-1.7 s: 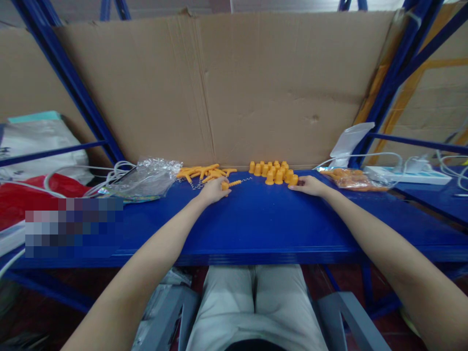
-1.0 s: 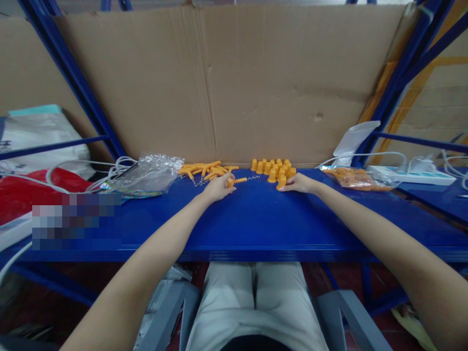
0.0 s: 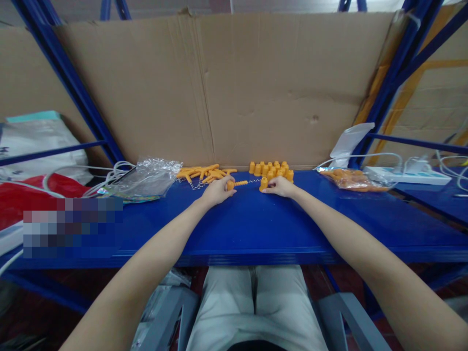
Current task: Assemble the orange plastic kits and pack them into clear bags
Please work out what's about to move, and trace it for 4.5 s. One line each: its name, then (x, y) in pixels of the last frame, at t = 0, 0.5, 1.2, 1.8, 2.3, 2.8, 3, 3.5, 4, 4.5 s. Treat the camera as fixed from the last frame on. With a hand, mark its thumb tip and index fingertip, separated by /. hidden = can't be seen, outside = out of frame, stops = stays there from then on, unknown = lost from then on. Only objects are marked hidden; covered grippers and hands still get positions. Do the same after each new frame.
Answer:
left hand: (234, 191)/(234, 184) (233, 192)/(233, 183) (234, 191)/(233, 182) (237, 193)/(237, 184) (235, 192)/(237, 183) (245, 188)/(242, 182) (245, 188)/(242, 182) (243, 184)/(240, 182) (244, 183)/(238, 182) (243, 188)/(238, 182)
right hand: (259, 190)/(269, 192) (261, 187)/(262, 185) (264, 186)/(261, 180) (260, 186)/(253, 178) (258, 188)/(250, 179) (261, 184)/(257, 168) (261, 185)/(256, 168) (264, 188)/(255, 168) (263, 187)/(256, 171) (259, 181)/(260, 181)

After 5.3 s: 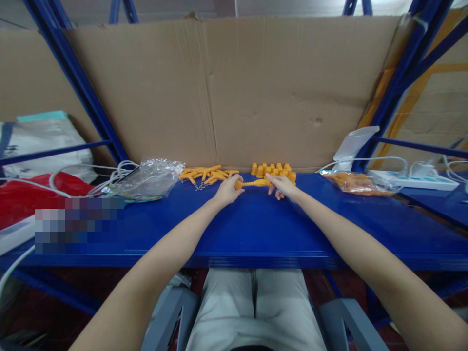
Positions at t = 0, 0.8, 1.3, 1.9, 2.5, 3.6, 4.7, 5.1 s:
orange bell-shaped plastic sleeve: (263, 182) (262, 181) (261, 180) (262, 183) (246, 193) (257, 189) stops
orange T-handle corkscrew: hidden hidden hidden hidden hidden (225, 176) (239, 178) (239, 179)
left hand: (242, 191)/(242, 183) (244, 190)/(244, 182) (244, 189)/(244, 182) (243, 190)/(243, 183) (233, 185)/(239, 185) (221, 180)/(224, 175) (239, 180)/(243, 179) (233, 181)/(243, 175)
right hand: (265, 173)/(266, 184) (262, 179)/(262, 179) (263, 176)/(264, 180) (261, 175)/(269, 186) (279, 175)/(280, 180) (271, 188)/(267, 175) (268, 187)/(265, 177) (267, 187)/(264, 177)

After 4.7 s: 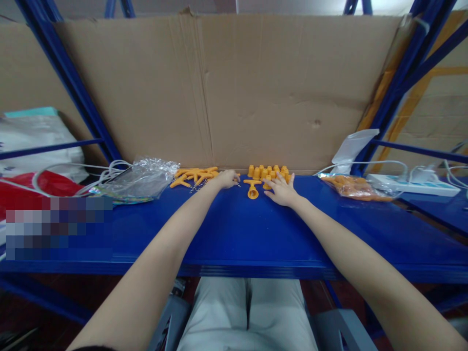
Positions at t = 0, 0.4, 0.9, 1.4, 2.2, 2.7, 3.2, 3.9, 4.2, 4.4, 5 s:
orange T-handle corkscrew: (235, 179) (236, 181) (236, 177) (238, 170) (234, 184) (237, 183) (241, 184) stops
orange bell-shaped plastic sleeve: (267, 183) (267, 183) (266, 182) (265, 182) (265, 182) (262, 182) (261, 183) (258, 182) stops
left hand: (235, 182)/(240, 181) (229, 183)/(240, 177) (226, 175)/(234, 171) (229, 175)/(232, 168) (225, 188)/(228, 183) (228, 188)/(231, 182) (233, 189)/(236, 182) (234, 187)/(237, 180) (235, 186)/(237, 180) (237, 186)/(237, 180) (239, 184)/(237, 181)
right hand: (264, 190)/(262, 179) (264, 190)/(262, 180) (262, 189)/(259, 183) (263, 187)/(261, 184) (269, 186)/(261, 179) (266, 186)/(258, 178) (265, 186)/(257, 178) (261, 186)/(257, 171) (258, 184)/(258, 176) stops

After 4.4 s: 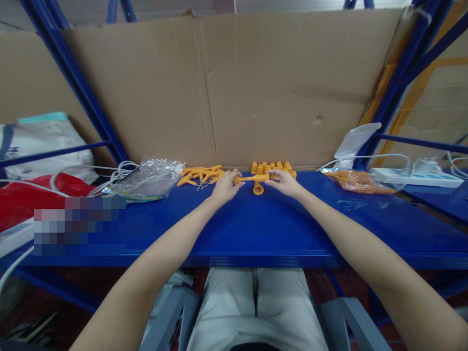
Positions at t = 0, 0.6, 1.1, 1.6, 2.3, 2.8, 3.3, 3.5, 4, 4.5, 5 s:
orange T-handle corkscrew: (246, 179) (245, 180) (246, 179) (246, 181) (247, 181) (248, 180) (248, 180) (248, 180) (229, 181) (248, 181) (249, 181)
orange bell-shaped plastic sleeve: (261, 177) (261, 177) (260, 177) (261, 179) (261, 178) (262, 180) (263, 180) (262, 180) (236, 191) (245, 190) (247, 189)
left hand: (241, 183)/(241, 177) (243, 180)/(241, 178) (243, 185)/(241, 178) (241, 186)/(242, 180) (241, 185)/(242, 180) (243, 185)/(243, 178) (243, 185)/(243, 179) (242, 185)/(243, 178) (222, 179)/(230, 178) (244, 180)/(251, 182) (260, 179)/(262, 176)
right hand: (262, 181)/(261, 174) (261, 181)/(261, 174) (261, 180)/(261, 175) (262, 177)/(263, 178) (261, 179)/(261, 178) (263, 168)/(266, 187) (264, 168)/(266, 188) (266, 166)/(265, 187) (269, 186)/(273, 191) stops

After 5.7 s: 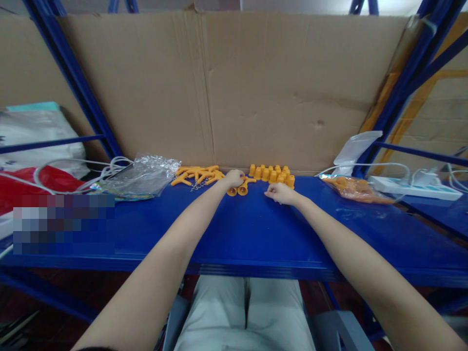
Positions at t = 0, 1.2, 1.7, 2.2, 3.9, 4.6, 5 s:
orange T-handle corkscrew: (211, 179) (214, 181) (208, 188) (212, 186) (211, 203) (234, 170) (233, 175)
left hand: (244, 178)/(245, 177) (219, 183)/(221, 180) (215, 190)/(217, 185) (222, 183)/(224, 180) (198, 200)/(205, 201) (225, 175)/(228, 170) (231, 181)/(229, 177)
right hand: (264, 192)/(267, 197) (281, 182)/(279, 177) (281, 184)/(280, 176) (281, 184)/(279, 177) (277, 184)/(278, 179) (274, 186)/(277, 184) (272, 188)/(275, 184)

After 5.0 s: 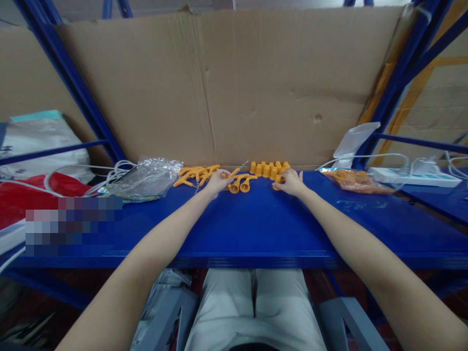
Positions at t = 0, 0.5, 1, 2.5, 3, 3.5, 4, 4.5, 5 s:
orange T-handle corkscrew: (234, 173) (235, 174) (234, 177) (242, 178) stops
orange bell-shaped plastic sleeve: (277, 182) (272, 182) hidden (260, 179) stops
left hand: (233, 179)/(231, 176) (236, 181)/(232, 176) (233, 182)/(229, 175) (236, 183)/(238, 177) (241, 181)/(238, 177) (242, 181)/(239, 178) (243, 181)/(239, 178) (244, 181)/(238, 179) (241, 183)/(236, 177)

